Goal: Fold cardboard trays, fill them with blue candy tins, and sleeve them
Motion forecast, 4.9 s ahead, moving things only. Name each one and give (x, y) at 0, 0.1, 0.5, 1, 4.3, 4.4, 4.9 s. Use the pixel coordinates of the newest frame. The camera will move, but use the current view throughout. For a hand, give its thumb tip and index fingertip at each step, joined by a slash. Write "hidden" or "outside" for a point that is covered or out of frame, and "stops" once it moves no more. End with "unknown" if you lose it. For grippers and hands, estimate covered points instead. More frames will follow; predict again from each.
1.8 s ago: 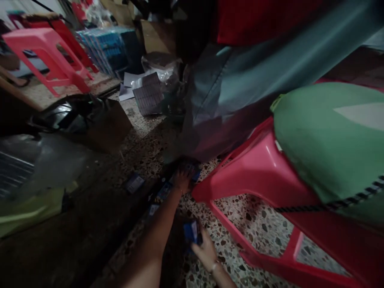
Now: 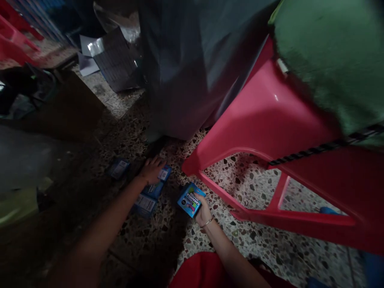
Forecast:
left hand: (159, 179)/(167, 161) (160, 180)/(166, 163) (190, 199)/(177, 174) (153, 199)/(164, 181) unknown

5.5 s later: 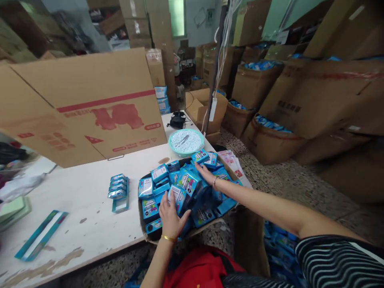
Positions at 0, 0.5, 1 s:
left hand: (187, 208)/(172, 190) (172, 203)/(160, 184) (164, 212)/(159, 189)
right hand: (197, 162)/(199, 163) (198, 178)/(207, 168) (194, 202)/(208, 188)

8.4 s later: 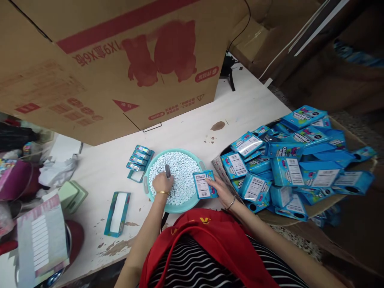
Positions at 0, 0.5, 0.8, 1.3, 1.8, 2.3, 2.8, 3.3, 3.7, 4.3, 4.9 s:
narrow metal scoop: (167, 171) (171, 169) (165, 184) (169, 188) (179, 178) (178, 186) (174, 178) (178, 180) stops
blue candy box: (205, 185) (204, 183) (207, 186) (209, 200) (203, 180) (190, 182) (190, 182) (199, 180) (193, 179) (187, 182) (194, 182)
left hand: (173, 175)/(167, 177) (171, 170)/(169, 168) (162, 192)/(162, 188) (170, 190)/(171, 190) (176, 184)/(175, 182) (173, 191)/(174, 187) (164, 189)/(165, 188) (178, 182)/(179, 179) (171, 188)/(171, 183) (167, 188)/(169, 189) (178, 183)/(179, 180)
right hand: (206, 179)/(203, 175) (205, 188)/(203, 180) (208, 187)/(206, 179) (213, 189)/(200, 198) (200, 192)/(202, 168) (191, 189)/(187, 172) (192, 189)/(189, 172) (196, 188)/(199, 170) (194, 187)/(193, 169) (189, 190)/(185, 172) (193, 189)/(194, 170)

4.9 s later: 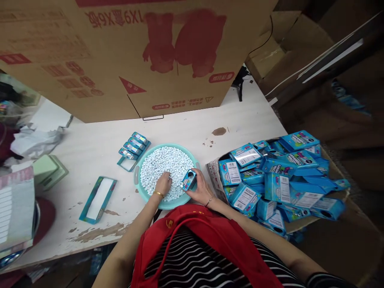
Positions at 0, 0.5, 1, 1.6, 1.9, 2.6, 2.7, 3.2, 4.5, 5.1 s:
narrow metal scoop: (170, 176) (173, 177) (168, 172) (173, 179) (171, 176) (176, 169) (180, 168) (154, 172) (166, 187) (159, 193)
blue candy box: (189, 181) (183, 180) (185, 179) (192, 179) (188, 178) (182, 180) (181, 180) (153, 184) (124, 189) (124, 189)
left hand: (170, 180)/(172, 177) (164, 185)/(166, 180) (157, 183)/(158, 182) (171, 182)/(172, 177) (166, 183)/(166, 178) (176, 182)/(170, 177) (181, 183)/(174, 176) (152, 188)/(146, 183) (163, 192)/(162, 189) (153, 199)/(154, 198)
right hand: (186, 188)/(191, 169) (183, 187)/(183, 169) (184, 187)/(186, 168) (188, 188)/(194, 169) (187, 186)/(190, 168) (179, 188)/(183, 168) (178, 188)/(182, 168) (227, 170)/(239, 159) (224, 170)/(245, 150) (226, 167)/(227, 162)

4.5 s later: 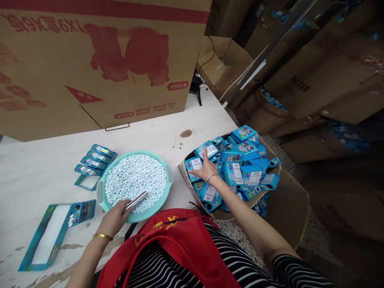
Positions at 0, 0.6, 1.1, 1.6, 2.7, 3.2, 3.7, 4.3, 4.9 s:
narrow metal scoop: (136, 201) (128, 210) (143, 198) (143, 195) (145, 194) (142, 193) (135, 187) (149, 190) (144, 192)
blue candy box: (194, 167) (185, 171) (169, 181) (161, 182) (169, 178) (160, 182) (159, 185) (168, 179) (157, 185)
left hand: (132, 207)/(132, 204) (121, 218)/(123, 217) (144, 197)/(144, 195) (132, 206)/(134, 200) (146, 194)/(147, 190) (131, 202)/(133, 197) (120, 199)/(122, 198) (144, 196)/(145, 191) (130, 201)/(133, 194)
right hand: (190, 171)/(205, 150) (186, 167)/(189, 163) (175, 178)/(175, 178) (169, 177)/(169, 178) (177, 175)/(176, 175) (167, 178)/(167, 178) (166, 180)/(165, 180) (176, 176)/(174, 176) (165, 180)/(164, 180)

